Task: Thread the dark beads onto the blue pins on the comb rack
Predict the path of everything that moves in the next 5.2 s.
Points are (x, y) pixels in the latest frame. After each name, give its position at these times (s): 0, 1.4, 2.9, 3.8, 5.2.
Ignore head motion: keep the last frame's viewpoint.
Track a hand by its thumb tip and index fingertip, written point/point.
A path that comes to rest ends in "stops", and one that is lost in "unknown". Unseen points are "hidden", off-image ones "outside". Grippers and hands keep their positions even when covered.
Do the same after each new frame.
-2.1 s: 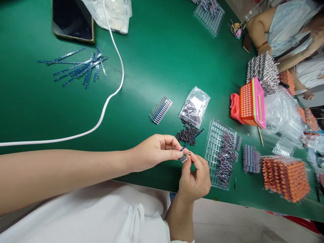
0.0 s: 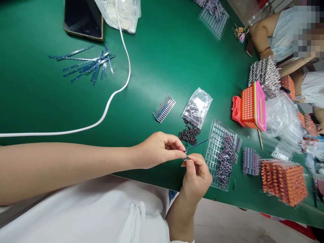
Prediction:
small comb segment of pins: (185, 156) (182, 158) (182, 159) (181, 159) (179, 166)
dark bead: (188, 157) (186, 158) (186, 159) (186, 158) (184, 165)
left hand: (187, 156)/(184, 156) (185, 156)/(181, 157) (184, 157)/(181, 158) (183, 157)/(180, 158) (183, 163)/(178, 164)
right hand: (189, 159)/(187, 159) (187, 160)/(185, 159) (188, 159)/(185, 159) (186, 159)/(184, 160) (184, 166)/(185, 165)

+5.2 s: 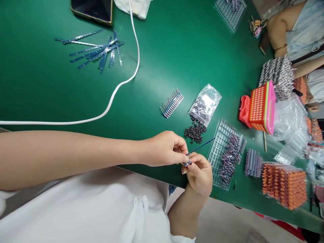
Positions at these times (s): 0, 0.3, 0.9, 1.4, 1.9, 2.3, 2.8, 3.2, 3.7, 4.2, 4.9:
thin blue strip: (200, 146) (201, 146) (199, 146) (200, 149) (199, 150) (197, 150) (198, 146) (201, 142) (201, 150) (199, 145) (199, 128)
small comb segment of pins: (185, 164) (185, 165) (185, 165) (184, 166) (182, 166) (182, 164) (182, 162) (188, 154) (189, 157) (191, 154) (190, 141)
dark bead: (190, 163) (190, 163) (190, 164) (188, 165) (187, 165) (186, 163) (186, 161) (190, 154) (189, 157) (212, 160) hidden
left hand: (189, 161)/(183, 162) (189, 161)/(183, 162) (189, 162)/(183, 163) (187, 163)/(182, 164) (186, 162)/(180, 165) (184, 161)/(180, 165) (186, 159)/(181, 162) (189, 156)/(189, 150) (190, 156)/(183, 160) (195, 153)/(185, 154) (192, 141)/(186, 141)
right hand: (190, 164)/(190, 163) (190, 164)/(191, 162) (189, 164)/(190, 163) (186, 165)/(189, 163) (185, 166)/(188, 163) (185, 163)/(187, 162) (186, 161)/(187, 159) (192, 156)/(191, 155) (191, 160)/(189, 158) (217, 166)/(212, 163) (223, 161)/(223, 154)

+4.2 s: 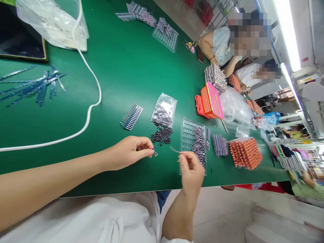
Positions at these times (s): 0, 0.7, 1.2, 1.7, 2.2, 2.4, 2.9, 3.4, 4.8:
thin blue strip: (160, 144) (156, 129) (158, 132) (158, 132) (159, 131) (161, 131) (165, 140) (162, 139) (164, 137)
small comb segment of pins: (155, 153) (152, 143) (153, 143) (153, 144) (153, 145) (153, 147) (156, 154) stops
left hand: (157, 151)/(151, 156) (152, 142)/(149, 145) (152, 142)/(149, 145) (153, 141)/(149, 145) (153, 143)/(150, 147) (153, 145)/(150, 147) (155, 152)/(154, 154) stops
right hand: (182, 156)/(179, 155) (187, 150)/(187, 145) (171, 147)/(169, 143) (171, 148)/(168, 143) (166, 152)/(164, 150) (166, 150)/(164, 151) (161, 154)/(160, 152) (162, 154)/(162, 152) (161, 157)/(161, 157)

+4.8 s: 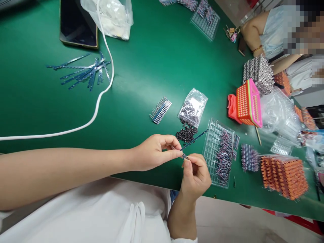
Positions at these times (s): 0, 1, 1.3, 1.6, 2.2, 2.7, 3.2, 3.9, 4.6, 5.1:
thin blue strip: (194, 140) (197, 144) (196, 145) (194, 143) (191, 142) (192, 144) (193, 144) (191, 148) stops
small comb segment of pins: (183, 156) (182, 156) (182, 156) (182, 158) (181, 160) (181, 160) (179, 162) (177, 164) stops
dark bead: (187, 158) (185, 157) (185, 157) (185, 158) (184, 160) (185, 161) (183, 162) (180, 164) stops
left hand: (183, 154)/(179, 154) (182, 154)/(179, 156) (182, 154)/(179, 157) (182, 158)/(178, 157) (181, 159)/(175, 160) (180, 160)/(177, 161) (182, 159)/(177, 161) (179, 160)/(174, 164) stops
right hand: (187, 160)/(187, 160) (186, 159)/(186, 160) (185, 159)/(186, 160) (185, 159)/(186, 161) (185, 160)/(185, 162) (185, 161)/(185, 163) (183, 162)/(183, 161) (180, 164)/(181, 162) (179, 162)/(180, 161) (179, 161)/(179, 161)

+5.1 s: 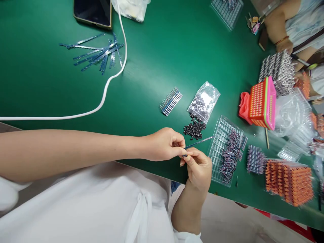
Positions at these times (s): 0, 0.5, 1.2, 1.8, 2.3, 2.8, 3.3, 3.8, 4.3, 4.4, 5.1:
thin blue strip: (198, 142) (202, 139) (204, 146) (206, 153) (204, 129) (201, 119) (201, 121) (200, 122) (206, 133) (207, 133) (210, 143)
small comb segment of pins: (184, 156) (189, 149) (189, 156) (190, 165) (191, 144) (190, 138) (191, 138) (190, 138) (191, 150) (192, 150) (193, 155)
dark bead: (186, 156) (190, 149) (189, 155) (190, 159) hidden hidden hidden hidden hidden hidden hidden
left hand: (186, 153)/(180, 156) (189, 150)/(188, 149) (191, 153)/(183, 157) (191, 164)/(186, 164) (193, 143)/(186, 144) (191, 135)/(186, 136) (190, 136)/(185, 137) (191, 136)/(185, 138) (192, 147)/(188, 147) (193, 149)/(189, 148) (192, 152)/(191, 153)
right hand: (186, 155)/(186, 155) (192, 152)/(191, 150) (192, 156)/(188, 155) (192, 159)/(188, 159) (244, 154)/(240, 152) (207, 154)/(204, 147) (198, 147)/(195, 142) (197, 144)/(194, 145) (193, 152)/(195, 151) (194, 152)/(195, 151) (194, 153)/(199, 153)

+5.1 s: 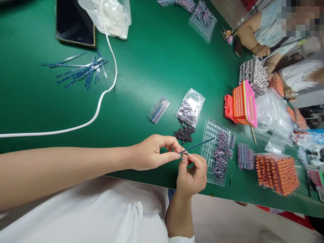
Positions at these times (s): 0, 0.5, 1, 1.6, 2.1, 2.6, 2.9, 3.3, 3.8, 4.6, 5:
thin blue strip: (196, 145) (196, 149) (193, 162) (193, 159) (194, 159) (194, 158) (194, 160) (195, 157) (194, 139) (195, 140) (195, 142)
dark bead: hidden hidden hidden hidden hidden (187, 150) (187, 150) (187, 149) (186, 155) (185, 156) (184, 157)

